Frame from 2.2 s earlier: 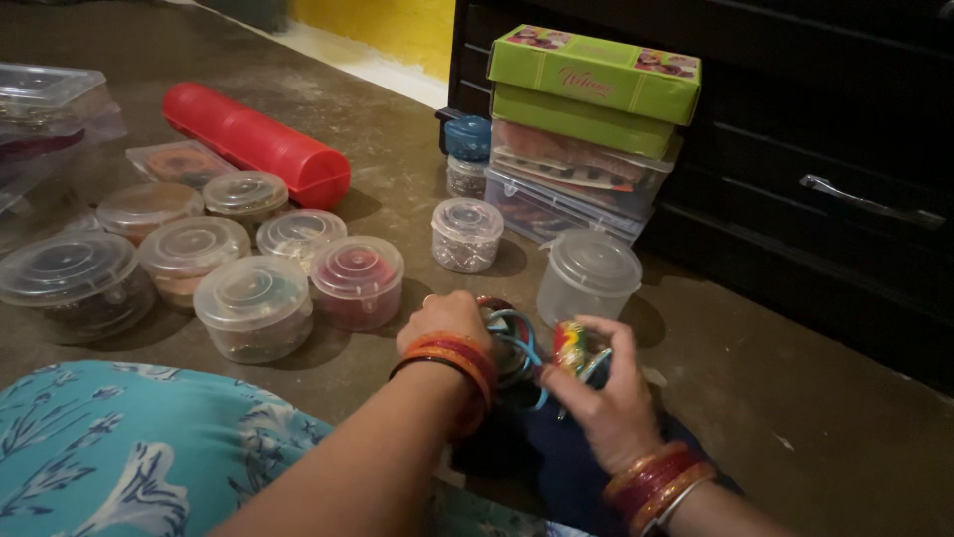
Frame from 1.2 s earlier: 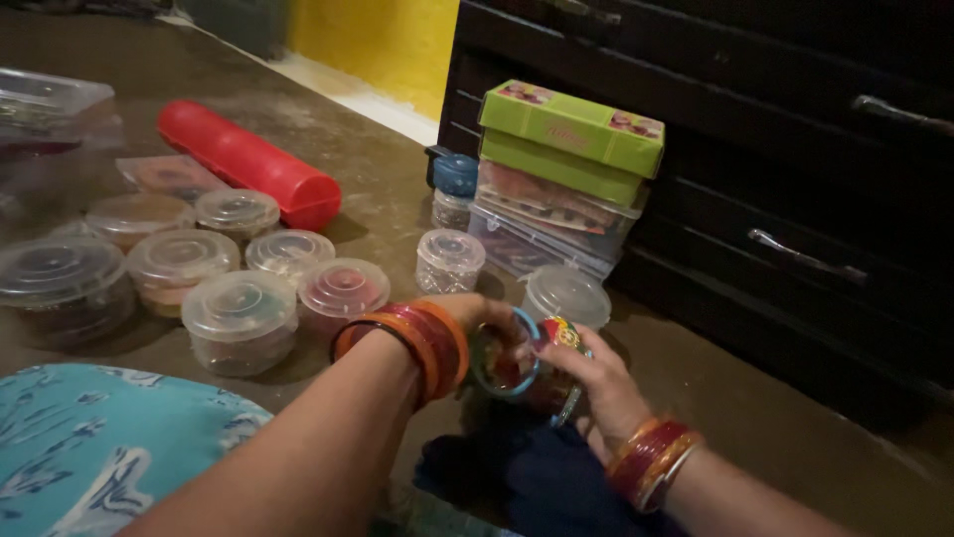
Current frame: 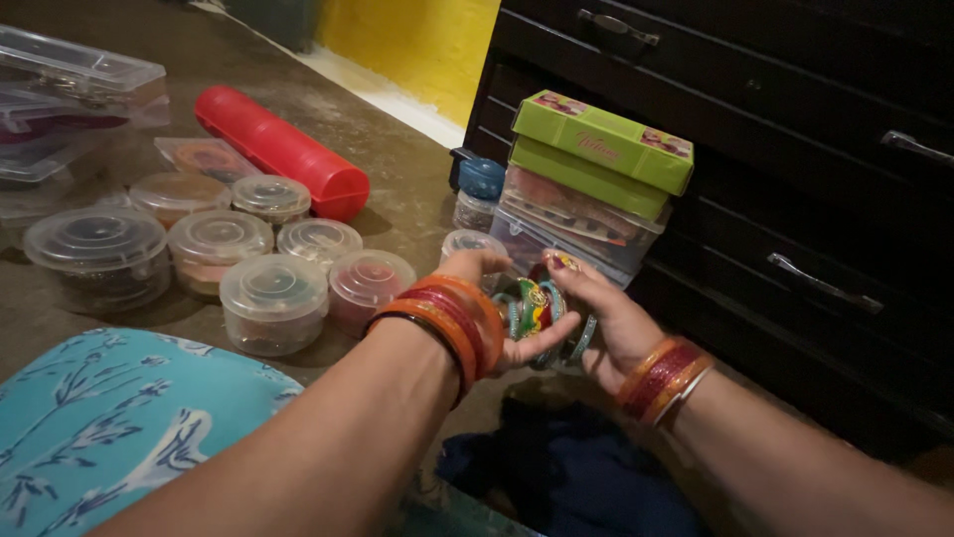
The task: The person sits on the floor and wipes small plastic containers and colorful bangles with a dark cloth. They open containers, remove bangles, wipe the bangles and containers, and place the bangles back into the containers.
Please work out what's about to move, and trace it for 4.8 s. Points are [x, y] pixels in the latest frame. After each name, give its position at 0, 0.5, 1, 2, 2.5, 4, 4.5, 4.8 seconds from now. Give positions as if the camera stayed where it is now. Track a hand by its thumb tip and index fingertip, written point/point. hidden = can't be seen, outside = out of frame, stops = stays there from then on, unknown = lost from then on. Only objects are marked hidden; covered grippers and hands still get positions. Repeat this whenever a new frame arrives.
stack of colorful bangles: [540, 315] [528, 292] [535, 307] [548, 312] [483, 269] hidden [542, 296] [552, 308]
dark navy cloth: [566, 474] [566, 474] [566, 474] [566, 474] [566, 474] [566, 385] [576, 386] [586, 418]
left hand: [508, 254]/[527, 270] [486, 205]/[554, 243] [489, 197]/[538, 269] [585, 288]/[559, 310] [535, 258]/[509, 260] [571, 321]/[571, 316] [601, 340]/[584, 313] [607, 355]/[584, 332]
right hand: [562, 266]/[540, 258] [554, 258]/[518, 250] [588, 235]/[554, 258] [629, 179]/[559, 214] [551, 326]/[552, 310] [533, 266]/[526, 266] [547, 257]/[528, 264] [560, 269]/[544, 276]

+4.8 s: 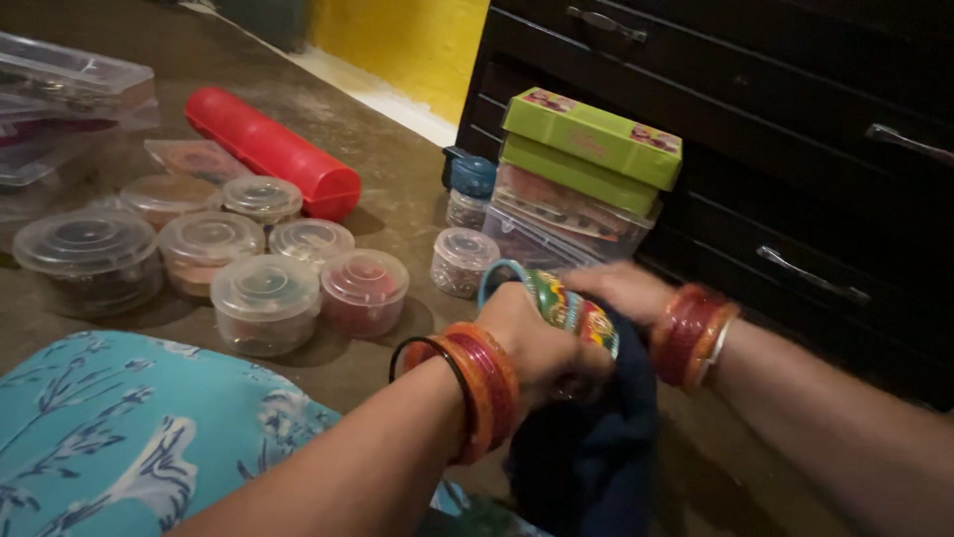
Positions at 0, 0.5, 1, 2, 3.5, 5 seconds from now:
stack of colorful bangles: [555, 313] [569, 376] [575, 310] [527, 275] [598, 273] [569, 263]
dark navy cloth: [589, 425] [581, 386] [612, 441] [572, 366] [613, 365] [561, 374]
left hand: [611, 361]/[587, 337] [599, 360]/[594, 345] [622, 343]/[602, 319] [578, 332]/[569, 307] [588, 229]/[602, 236] [546, 200]/[557, 213]
right hand: [563, 273]/[546, 279] [534, 264]/[505, 263] [599, 331]/[584, 334] [543, 241]/[528, 238] [615, 207]/[596, 198] [583, 248]/[562, 239]

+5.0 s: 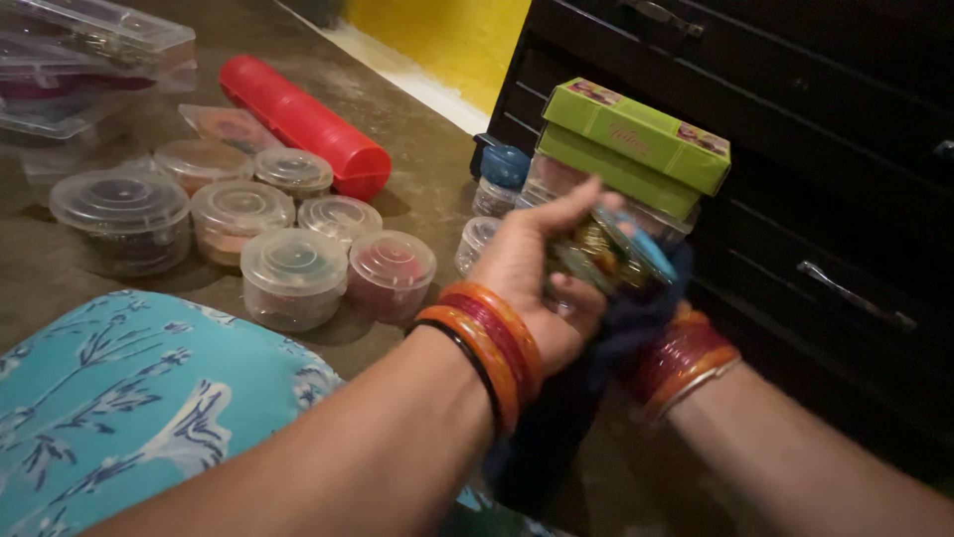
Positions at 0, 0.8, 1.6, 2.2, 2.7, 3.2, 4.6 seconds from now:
stack of colorful bangles: [611, 257] [669, 236] [477, 256] [544, 254] [507, 254] [595, 290] [591, 258]
dark navy cloth: [589, 373] [583, 195] [562, 269] [599, 360] [605, 401] [599, 389] [578, 412]
left hand: [591, 187]/[600, 202] [632, 171]/[642, 176] [549, 224]/[544, 246] [600, 266]/[599, 270] [570, 228]/[540, 247] [650, 311]/[634, 304] [654, 322]/[628, 318]
right hand: [616, 242]/[595, 232] [661, 218]/[650, 194] [580, 190]/[562, 182] [621, 219]/[604, 241] [632, 317]/[629, 302] [627, 311]/[614, 273] [610, 317]/[596, 301]

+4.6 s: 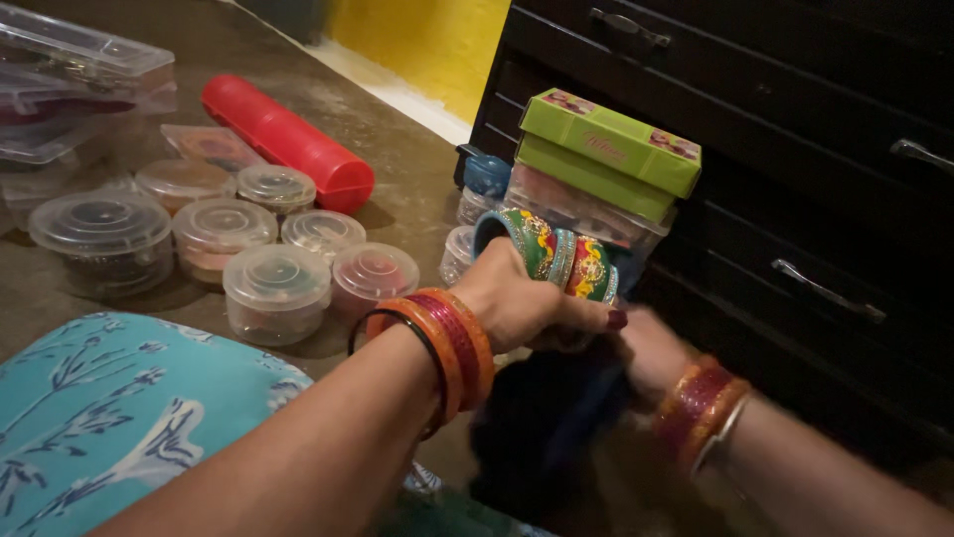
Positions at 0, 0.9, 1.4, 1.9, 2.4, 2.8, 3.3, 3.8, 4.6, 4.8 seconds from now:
stack of colorful bangles: [552, 260] [580, 267] [559, 275] [538, 300] [552, 314] [544, 285] [504, 294] [574, 214] [786, 143] [829, 151]
dark navy cloth: [552, 410] [581, 447] [572, 383] [593, 421] [568, 418] [553, 450] [536, 434] [619, 370] [897, 322] [902, 348]
left hand: [611, 318]/[588, 316] [630, 347]/[601, 332] [622, 330]/[607, 322] [599, 321]/[576, 330] [603, 342]/[588, 342] [593, 322]/[573, 328] [570, 315]/[543, 339] [675, 212]/[608, 237] outside/[797, 97] outside/[831, 156]
right hand: [579, 316]/[566, 302] [600, 336]/[575, 347] [584, 315]/[585, 315] [597, 368]/[619, 321] [594, 337]/[600, 290] [602, 367]/[584, 371] [573, 345]/[548, 339] [636, 293]/[608, 266] outside/[826, 138] outside/[845, 172]

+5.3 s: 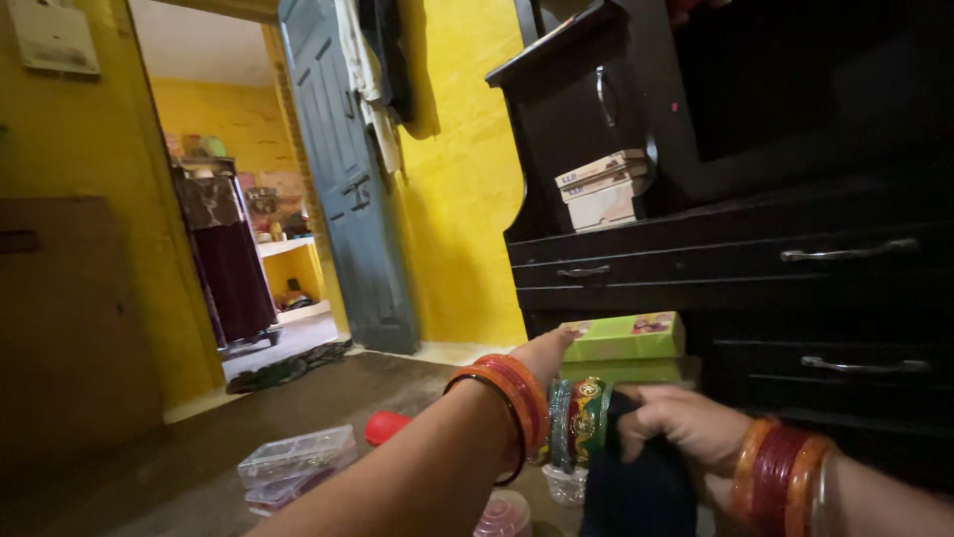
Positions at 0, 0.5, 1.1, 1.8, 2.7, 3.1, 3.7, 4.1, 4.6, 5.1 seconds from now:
stack of colorful bangles: [574, 421] [617, 444] [587, 533] [523, 499] [546, 492] [558, 521] [547, 501] [497, 518] [511, 510] [518, 502]
dark navy cloth: [638, 480] [649, 520] outside outside outside outside outside outside outside outside
clear round container with hinged lid: [647, 480] [647, 480] [647, 480] [647, 480] [647, 480] [647, 480] [647, 480] [647, 480] [643, 484] [639, 500]
left hand: [577, 331]/[560, 381] [614, 408]/[599, 429] [608, 509]/outside [561, 496]/[548, 510] [570, 494]/[570, 506] [568, 500]/[575, 515] [566, 495]/[566, 505] [528, 487]/[526, 506] [535, 476]/[537, 496] [544, 468]/[550, 491]
right hand: [626, 437]/[599, 420] [654, 453]/[645, 452] outside outside outside/[573, 534] outside outside/[613, 529] outside [620, 499]/[622, 445] [608, 494]/[619, 437]

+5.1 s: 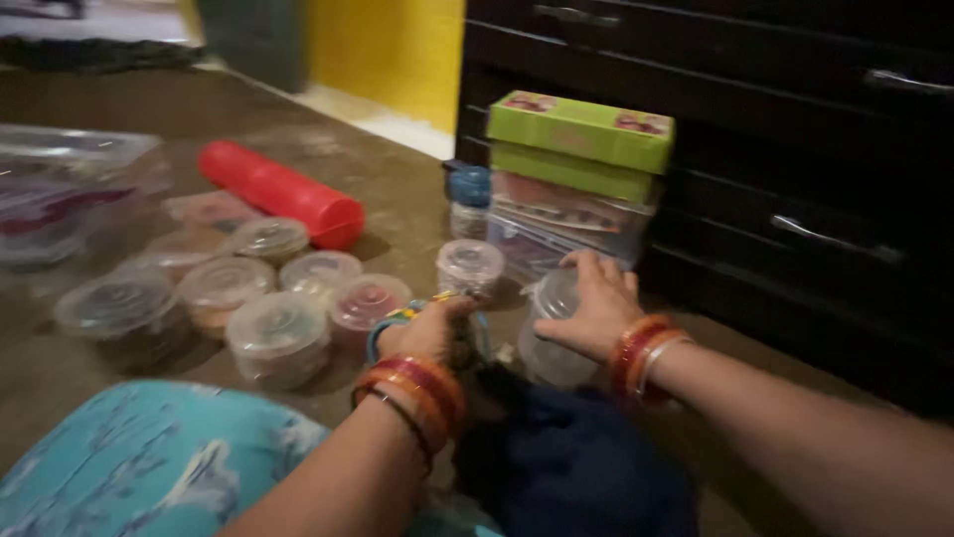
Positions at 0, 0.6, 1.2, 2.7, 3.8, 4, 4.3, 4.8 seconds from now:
stack of colorful bangles: [426, 328] [399, 337] [365, 330] [433, 290] [440, 299] [436, 301] [412, 302] [414, 302]
clear round container with hinged lid: [560, 331] [503, 348] [504, 334] [464, 355] stops
thin light blue bangle: hidden hidden hidden hidden hidden hidden [486, 301] [474, 361]
left hand: [472, 292]/[470, 318] [458, 312]/[463, 329] [423, 317]/[406, 346] [438, 253]/[437, 273] [412, 256]/[431, 275] [430, 267]/[428, 280] [419, 266]/[424, 287] [403, 265]/[407, 285]
right hand: [541, 328]/[568, 264] [514, 287]/[512, 277] [620, 242]/[613, 240] [463, 289]/[461, 290] [472, 289]/[464, 284] [473, 288]/[461, 282] [503, 292]/[503, 291] [489, 296]/[492, 296]

